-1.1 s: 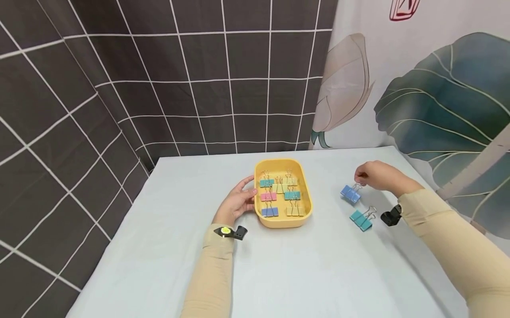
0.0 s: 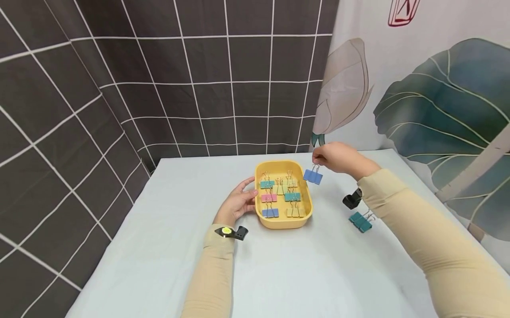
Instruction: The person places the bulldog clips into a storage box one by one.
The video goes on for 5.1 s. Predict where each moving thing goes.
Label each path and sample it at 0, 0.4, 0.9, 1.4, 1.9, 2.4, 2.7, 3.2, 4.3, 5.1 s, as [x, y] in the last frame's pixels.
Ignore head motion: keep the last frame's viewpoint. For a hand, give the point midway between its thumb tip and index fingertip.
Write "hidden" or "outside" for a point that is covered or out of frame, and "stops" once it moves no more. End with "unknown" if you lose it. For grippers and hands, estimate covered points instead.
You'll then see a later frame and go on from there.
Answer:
blue bulldog clip: [313, 177] [299, 180] [288, 191] [283, 198] [282, 203] stops
right hand: [320, 164] [304, 167] [288, 179] [282, 187] [281, 193] [281, 194] [281, 194] [283, 185] [369, 198] [374, 210]

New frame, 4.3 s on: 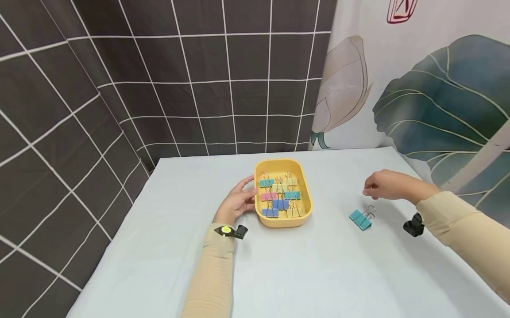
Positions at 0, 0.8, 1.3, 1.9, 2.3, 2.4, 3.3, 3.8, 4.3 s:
teal bulldog clip: [361, 220] [361, 220] [356, 197] [331, 173] [316, 167] [312, 168] [286, 179] [280, 188] hidden
right hand: [368, 196] [374, 208] [367, 187] [344, 163] [327, 155] [322, 155] [289, 168] [282, 177] unknown

